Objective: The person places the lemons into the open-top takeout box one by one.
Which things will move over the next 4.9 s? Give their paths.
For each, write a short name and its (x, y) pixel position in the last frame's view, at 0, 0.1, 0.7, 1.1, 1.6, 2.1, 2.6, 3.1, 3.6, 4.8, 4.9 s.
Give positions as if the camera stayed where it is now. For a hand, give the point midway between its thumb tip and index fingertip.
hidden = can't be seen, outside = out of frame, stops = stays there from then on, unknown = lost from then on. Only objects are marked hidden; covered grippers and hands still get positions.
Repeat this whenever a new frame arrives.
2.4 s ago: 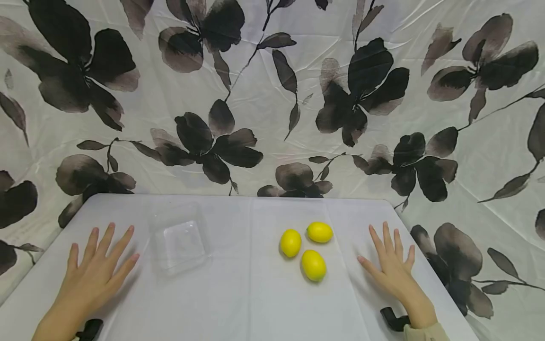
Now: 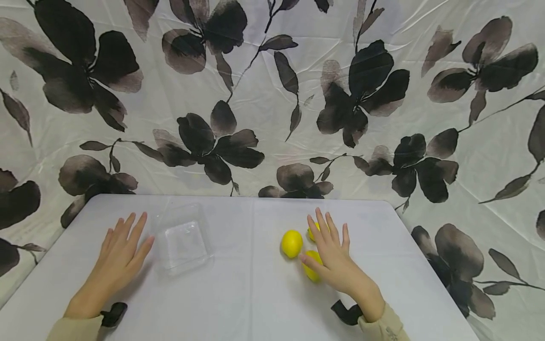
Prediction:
clear plastic takeout box: (181, 241) (181, 241) (181, 241) (181, 241) (181, 241) (182, 241) (186, 245) (191, 252) (194, 253) (222, 266) (225, 267)
left hand: (143, 225) (143, 223) (136, 213) (137, 213) (138, 212) (147, 217) (152, 221) (160, 226) (165, 226) (195, 232) (198, 232)
right hand: (296, 234) (293, 234) (266, 234) (245, 235) (222, 234) (215, 244) (210, 250) (212, 252) (213, 252) (238, 269) (241, 270)

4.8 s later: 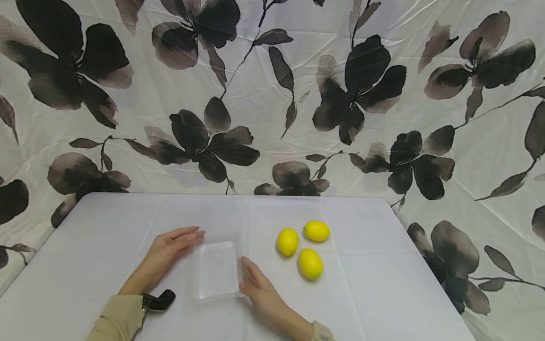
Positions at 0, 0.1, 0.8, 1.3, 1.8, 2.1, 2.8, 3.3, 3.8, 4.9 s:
clear plastic takeout box: (216, 265) (219, 266) (233, 271) (238, 270) (238, 270) (238, 270) (238, 270) (238, 270) (238, 270) (242, 266)
left hand: (190, 231) (193, 231) (209, 233) (212, 236) (212, 236) (209, 234) (203, 230) (214, 254) (220, 272) (223, 270)
right hand: (233, 268) (236, 269) (251, 277) (255, 277) (258, 273) (265, 269) (284, 259) (310, 238) (309, 242) (297, 257)

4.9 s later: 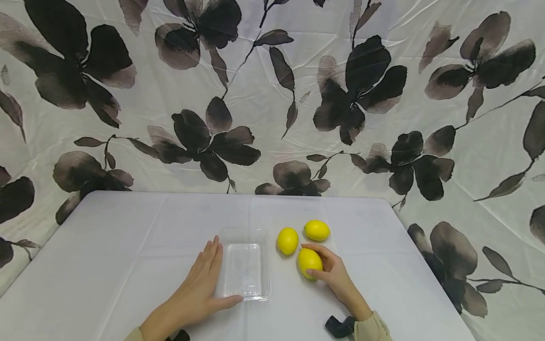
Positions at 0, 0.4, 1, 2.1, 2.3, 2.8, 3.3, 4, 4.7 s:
yellow lemon: (310, 263) (309, 264) (309, 263) (308, 262) (308, 260) (297, 248) (279, 237) (254, 233) (240, 242)
right hand: (297, 256) (296, 257) (297, 257) (297, 257) (297, 252) (287, 241) (269, 231) (240, 225) (226, 238)

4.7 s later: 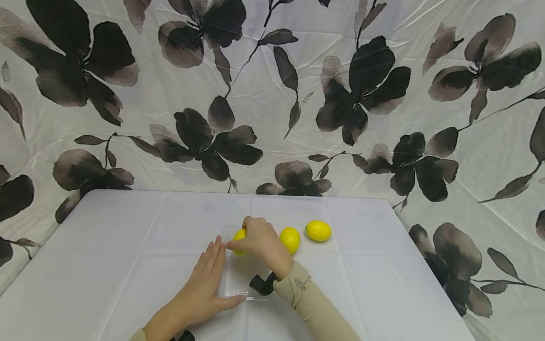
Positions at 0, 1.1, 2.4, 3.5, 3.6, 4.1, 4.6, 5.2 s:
yellow lemon: (243, 242) (240, 252) (238, 249) (239, 249) (239, 249) (239, 247) (238, 250) (241, 255)
right hand: (228, 238) (226, 250) (230, 248) (235, 254) (235, 254) (233, 254) (234, 257) (235, 260)

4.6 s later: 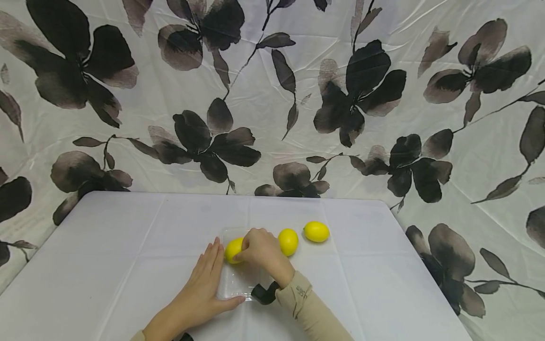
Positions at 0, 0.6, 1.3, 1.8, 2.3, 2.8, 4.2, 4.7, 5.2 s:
yellow lemon: (288, 242) (288, 242) (288, 242) (288, 242) (288, 242) (287, 241) (287, 239) (280, 237) (264, 250)
right hand: (232, 258) (234, 261) (239, 252) (261, 225) (275, 228) (276, 238) (276, 236) (269, 233) (252, 246)

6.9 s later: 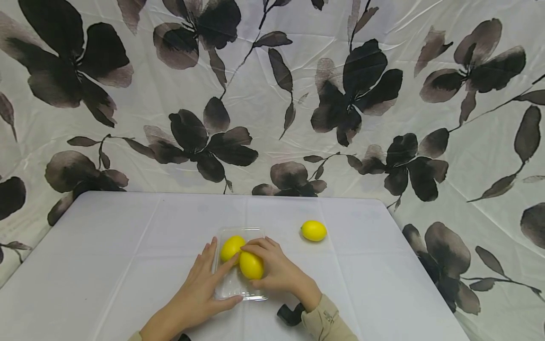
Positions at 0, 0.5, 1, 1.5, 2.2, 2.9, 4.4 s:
right hand: (239, 264) (239, 263) (236, 269) (240, 268) (241, 265) (239, 267) (254, 238)

